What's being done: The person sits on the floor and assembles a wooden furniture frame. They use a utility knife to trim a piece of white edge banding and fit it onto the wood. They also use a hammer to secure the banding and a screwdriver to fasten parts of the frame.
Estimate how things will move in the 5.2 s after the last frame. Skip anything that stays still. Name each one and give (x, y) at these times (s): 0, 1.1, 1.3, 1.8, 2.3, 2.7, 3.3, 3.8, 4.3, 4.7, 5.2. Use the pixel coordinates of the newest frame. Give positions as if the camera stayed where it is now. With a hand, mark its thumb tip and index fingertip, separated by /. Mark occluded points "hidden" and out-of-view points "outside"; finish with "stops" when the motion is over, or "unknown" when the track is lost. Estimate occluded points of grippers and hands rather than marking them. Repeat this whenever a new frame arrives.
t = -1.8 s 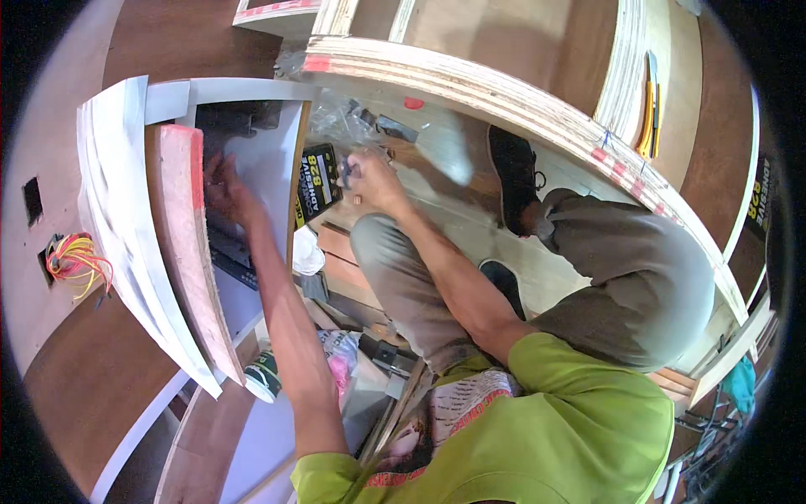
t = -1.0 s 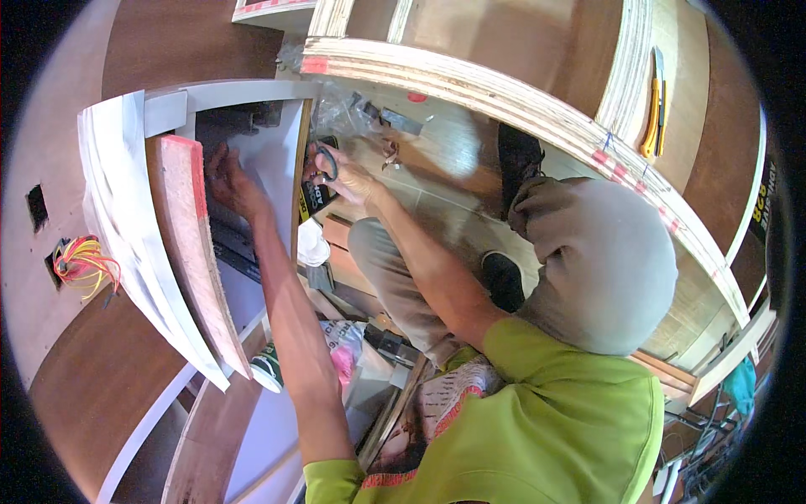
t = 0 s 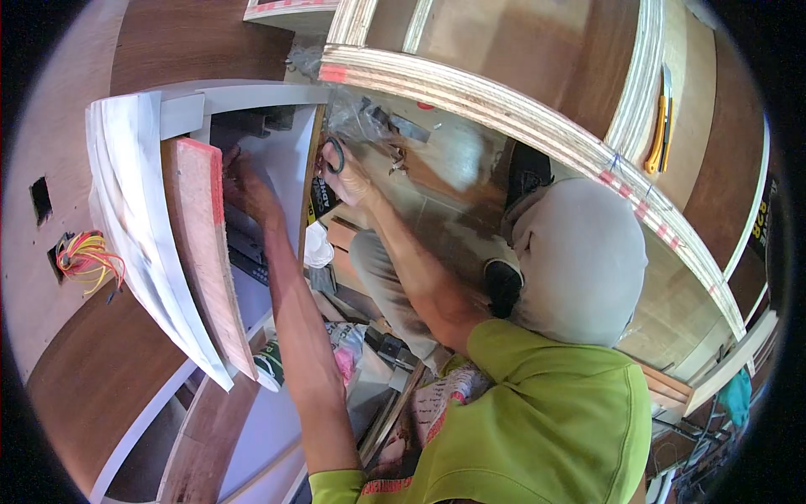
black-handled scissors: (331, 156) (336, 153) (334, 159) (331, 154) (384, 156) (362, 165) (716, 71) (636, 75) (646, 89) (674, 145) (676, 137)
right hand: (326, 146)/(309, 134) (333, 137)/(307, 128) (332, 145)/(304, 132) (331, 142)/(313, 125) (370, 155)/(372, 166) (360, 178)/(370, 181) (734, 151)/(750, 159) (655, 125)/(659, 115) (659, 135)/(658, 133) (692, 179)/(687, 180) (681, 194)/(679, 189)

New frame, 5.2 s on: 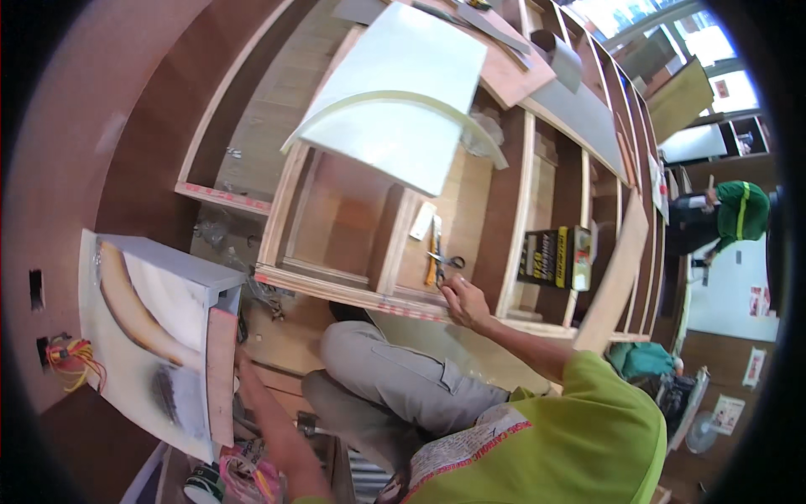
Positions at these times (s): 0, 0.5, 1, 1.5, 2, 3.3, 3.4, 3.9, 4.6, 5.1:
long thin plywood board: (617, 271) (617, 271) (587, 298) (585, 286) (601, 286) (605, 306) (603, 309) (594, 306) (596, 288) (609, 291)
right hand: (446, 290)/(447, 287) (494, 338)/(495, 335) (562, 392)/(559, 396) (551, 399)/(537, 398) (584, 408)/(568, 407) (588, 407)/(576, 407) (589, 406)/(577, 407) (579, 396)/(564, 401) (567, 396)/(561, 398) (564, 392)/(557, 395)

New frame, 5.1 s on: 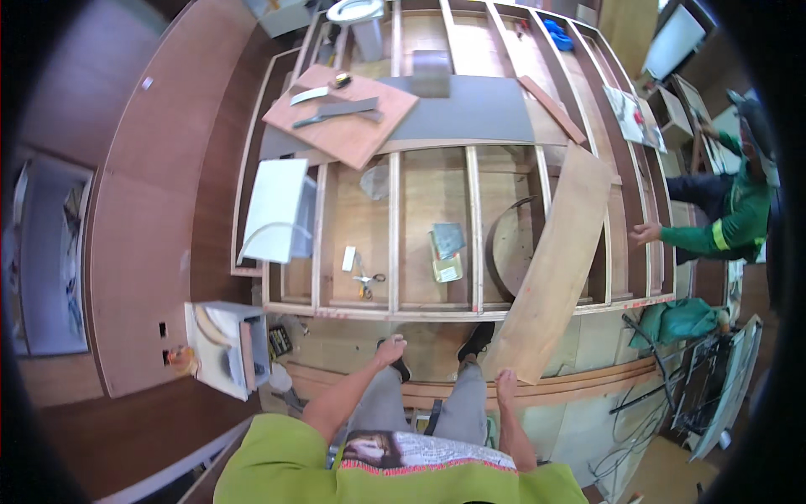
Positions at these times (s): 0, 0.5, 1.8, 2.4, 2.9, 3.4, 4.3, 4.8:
left hand: (405, 341)/(401, 336) (333, 350)/(338, 352) (367, 327)/(369, 326) (361, 368)/(363, 369) (453, 353)/(450, 356) (553, 323)/(550, 325) (578, 340)/(572, 340) (636, 269)/(629, 271)
right hand: (505, 371)/(500, 374) (437, 347)/(436, 348) (481, 409)/(482, 405) (543, 371)/(546, 368) (585, 370)/(585, 366) (569, 419)/(569, 419) (654, 273)/(651, 273) (682, 212)/(680, 211)

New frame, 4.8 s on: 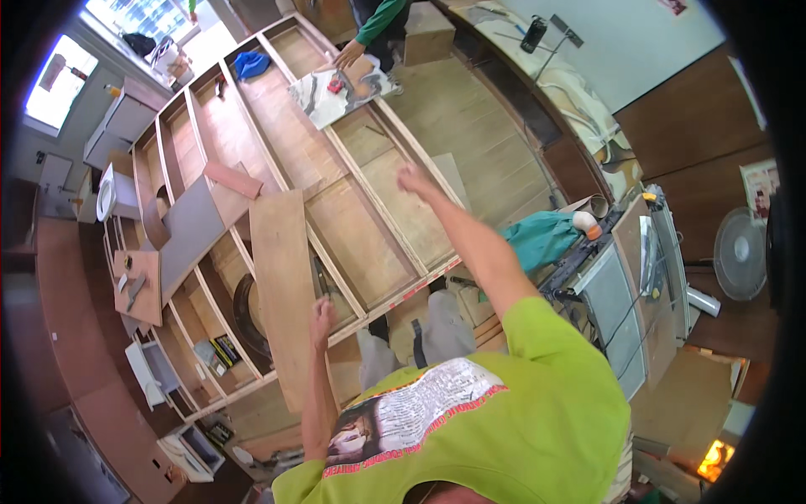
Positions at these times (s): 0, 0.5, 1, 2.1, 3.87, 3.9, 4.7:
metal file with wooden handle: hidden hidden (449, 84) (439, 286) (197, 438) (188, 439) (187, 422)
left hand: (326, 306)/(331, 305) (386, 398)/(389, 398) (389, 393)/(388, 391) (380, 430)/(380, 425) (323, 475)/(328, 473) (313, 474)/(317, 471) (199, 464)/(200, 461)
right hand: (396, 177)/(395, 176) (412, 116)/(411, 116) (443, 73)/(441, 80) (421, 295)/(425, 290) (196, 444)/(203, 442) (190, 446)/(196, 444) (181, 422)/(185, 420)

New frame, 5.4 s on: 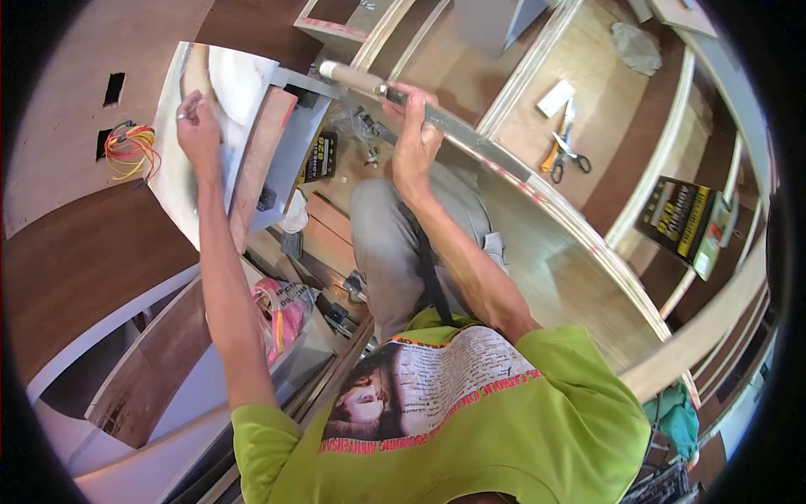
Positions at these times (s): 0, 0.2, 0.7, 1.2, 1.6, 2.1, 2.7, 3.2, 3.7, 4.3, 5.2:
metal file with wooden handle: (426, 111) (410, 112) (385, 115) (377, 108) (384, 117) (391, 126) (395, 121) (397, 124) (398, 124) (386, 112) (389, 106)
right hand: (419, 96)/(397, 90) (401, 97)/(381, 91) (368, 102)/(355, 95) (366, 97)/(350, 90) (374, 107)/(361, 100) (383, 115)/(370, 105) (403, 118)/(392, 108) (407, 123)/(396, 113) (399, 118)/(388, 102) (386, 105)/(370, 95) (381, 93)/(367, 84)

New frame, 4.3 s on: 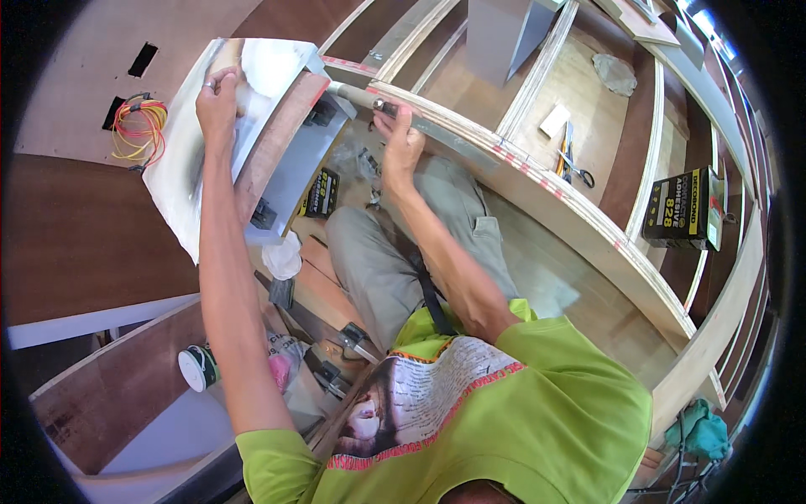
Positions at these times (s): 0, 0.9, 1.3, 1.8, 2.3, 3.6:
metal file with wooden handle: (409, 117) (413, 110) (409, 105) (414, 102) (424, 110) (417, 152)
right hand: (411, 107)/(394, 101) (408, 93)/(393, 89) (409, 90)/(388, 86) (398, 88)/(378, 88) (418, 99)/(399, 94) (422, 143)/(409, 138)

